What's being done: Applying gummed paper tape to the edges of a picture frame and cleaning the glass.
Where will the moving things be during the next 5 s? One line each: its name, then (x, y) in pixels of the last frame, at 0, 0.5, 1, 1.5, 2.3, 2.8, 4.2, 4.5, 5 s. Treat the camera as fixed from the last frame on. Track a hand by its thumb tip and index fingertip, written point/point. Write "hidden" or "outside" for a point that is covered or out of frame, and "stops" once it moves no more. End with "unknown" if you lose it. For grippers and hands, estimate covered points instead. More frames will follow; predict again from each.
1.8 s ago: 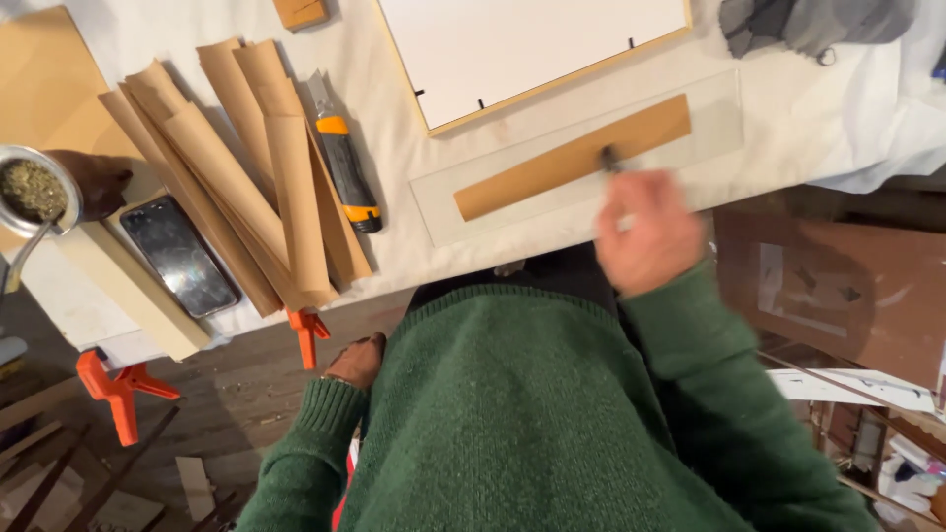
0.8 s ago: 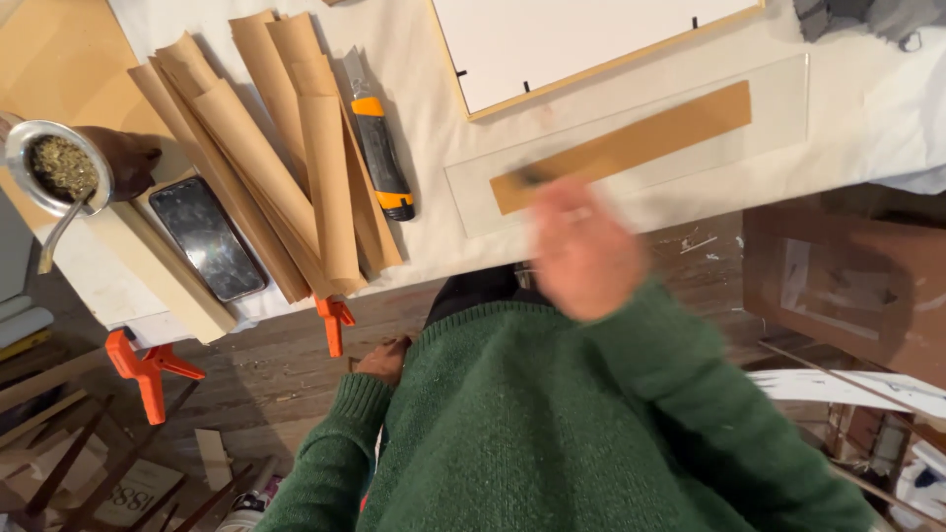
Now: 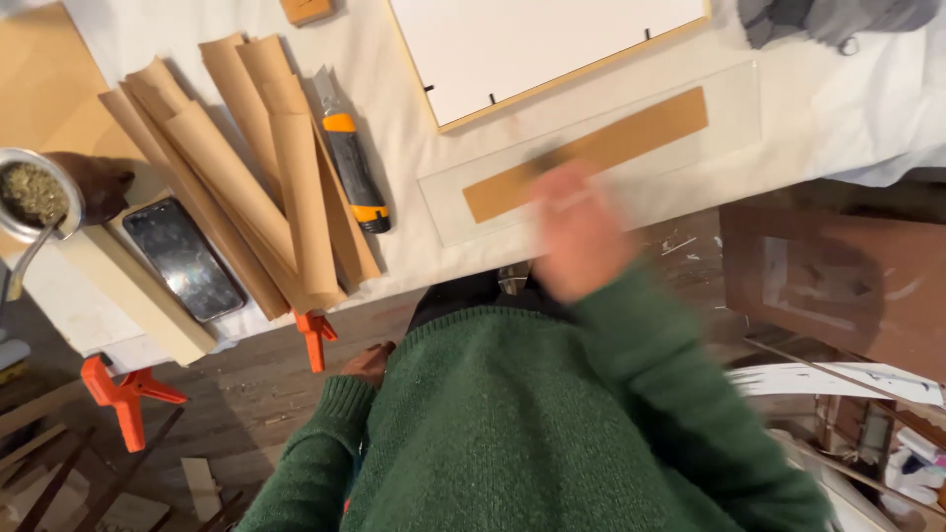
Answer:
black foam brush with wooden handle: (550, 166) (492, 204) outside outside outside outside hidden hidden hidden
brown gummed paper tape strip: (588, 152) (588, 152) (588, 152) (588, 152) (588, 152) (595, 150) (574, 67) stops
left hand: (389, 356)/(393, 347) (393, 354)/(396, 344) (414, 345)/(416, 335) (462, 325)/(465, 319) (491, 322)/(489, 321) (491, 318)/(487, 316) (477, 129)/(461, 140) (482, 143)/(456, 148) (573, 167)/(505, 117)
right hand: (605, 171)/(599, 160) (548, 209)/(543, 201) outside outside (728, 95)/(720, 96) (742, 110)/(712, 101) (704, 25)/(712, 22) (704, 18)/(710, 22) (704, 11)/(708, 20)

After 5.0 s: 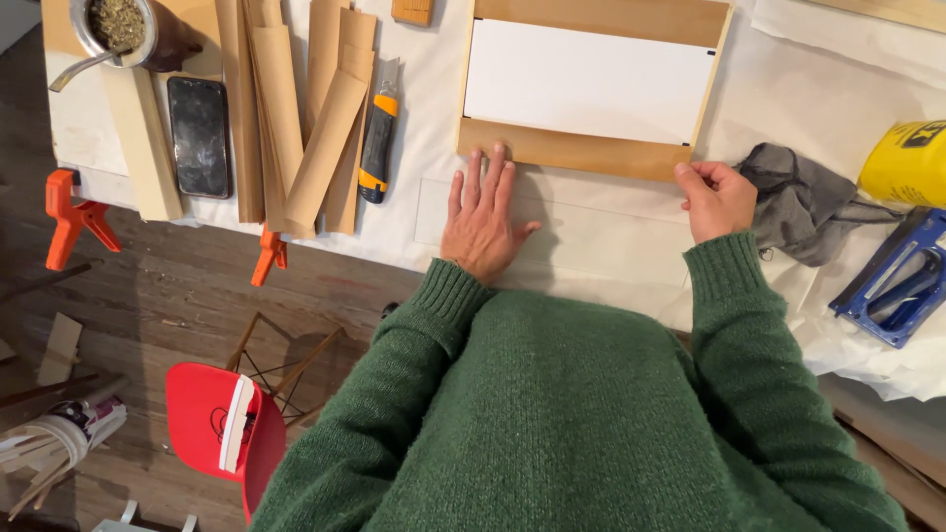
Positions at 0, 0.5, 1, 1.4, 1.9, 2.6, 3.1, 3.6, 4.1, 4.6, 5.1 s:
left hand: (537, 225)/(505, 161) (536, 226)/(506, 161) (535, 225)/(504, 162) (532, 221)/(501, 158) (571, 230)/(537, 159) (567, 218)/(530, 155) (567, 219)/(531, 155) (582, 224)/(552, 157) (641, 247)/(641, 179) (646, 248)/(649, 179) (697, 263)/(699, 240)
right hand: (681, 166)/(683, 174) (681, 167)/(684, 173) (683, 166)/(684, 175) (685, 166)/(687, 175) (691, 167)/(692, 177) (690, 167)/(692, 177) (689, 167)/(694, 176) (686, 165)/(694, 175) (686, 165)/(695, 176) (694, 166)/(710, 175) (752, 222)/(781, 205)

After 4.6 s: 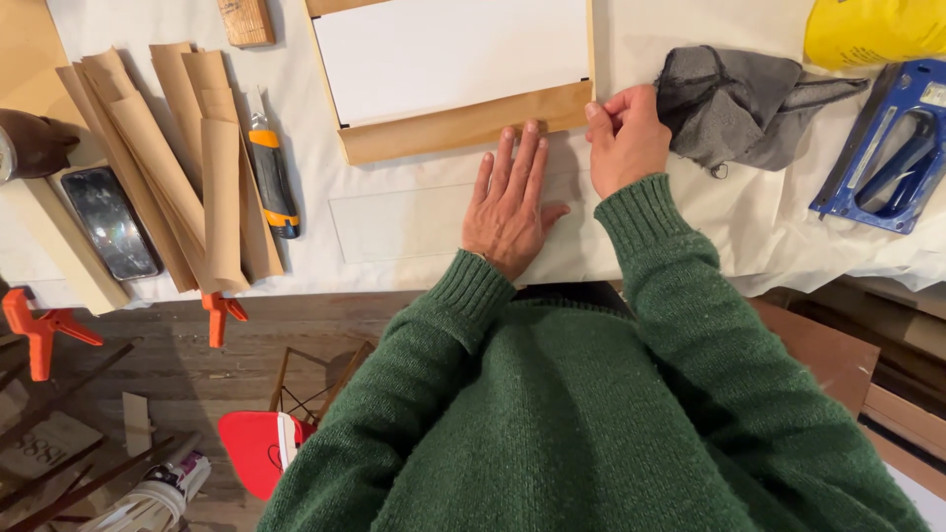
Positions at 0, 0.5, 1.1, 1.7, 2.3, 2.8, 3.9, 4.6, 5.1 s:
gray cloth rag: (735, 108) (735, 108) (735, 108) (683, 118) (404, 259) (368, 288) (353, 124) (468, 107) (561, 97)
left hand: (565, 210)/(539, 137) (619, 212)/(616, 186) (675, 215)/(659, 211) (553, 274)/(545, 258) (371, 250)/(364, 175) (349, 304)/(361, 286) (279, 58)/(287, 86) (285, 62)/(289, 84) (285, 69)/(291, 92)
right hand: (592, 105)/(613, 110) (640, 161)/(664, 135) (560, 381)/(555, 323) (709, 144)/(714, 111) (435, 267)/(441, 238) (353, 312)/(367, 257) (366, 169)/(373, 132) (478, 136)/(492, 105) (531, 117)/(546, 92)

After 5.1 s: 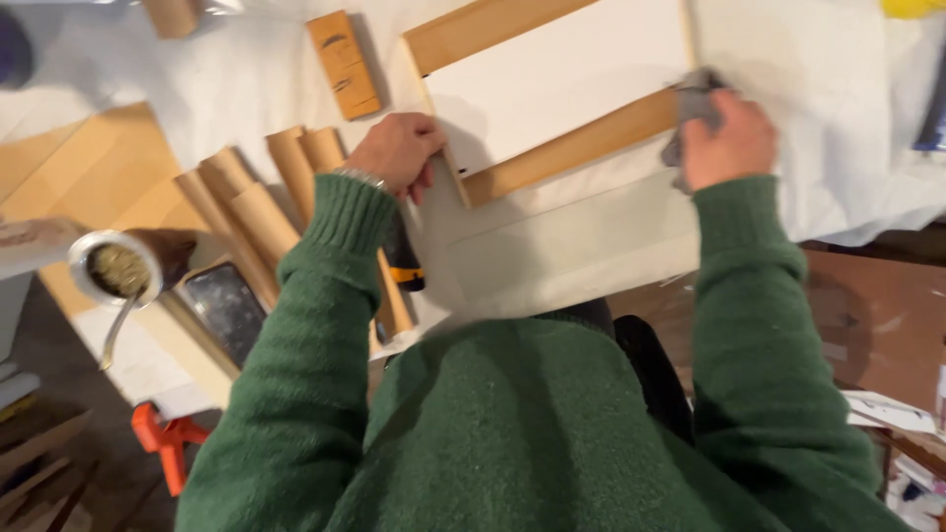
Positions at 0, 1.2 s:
gray cloth rag: (695, 115) (506, 165)
right hand: (664, 138)/(674, 112) (492, 200)/(495, 166)

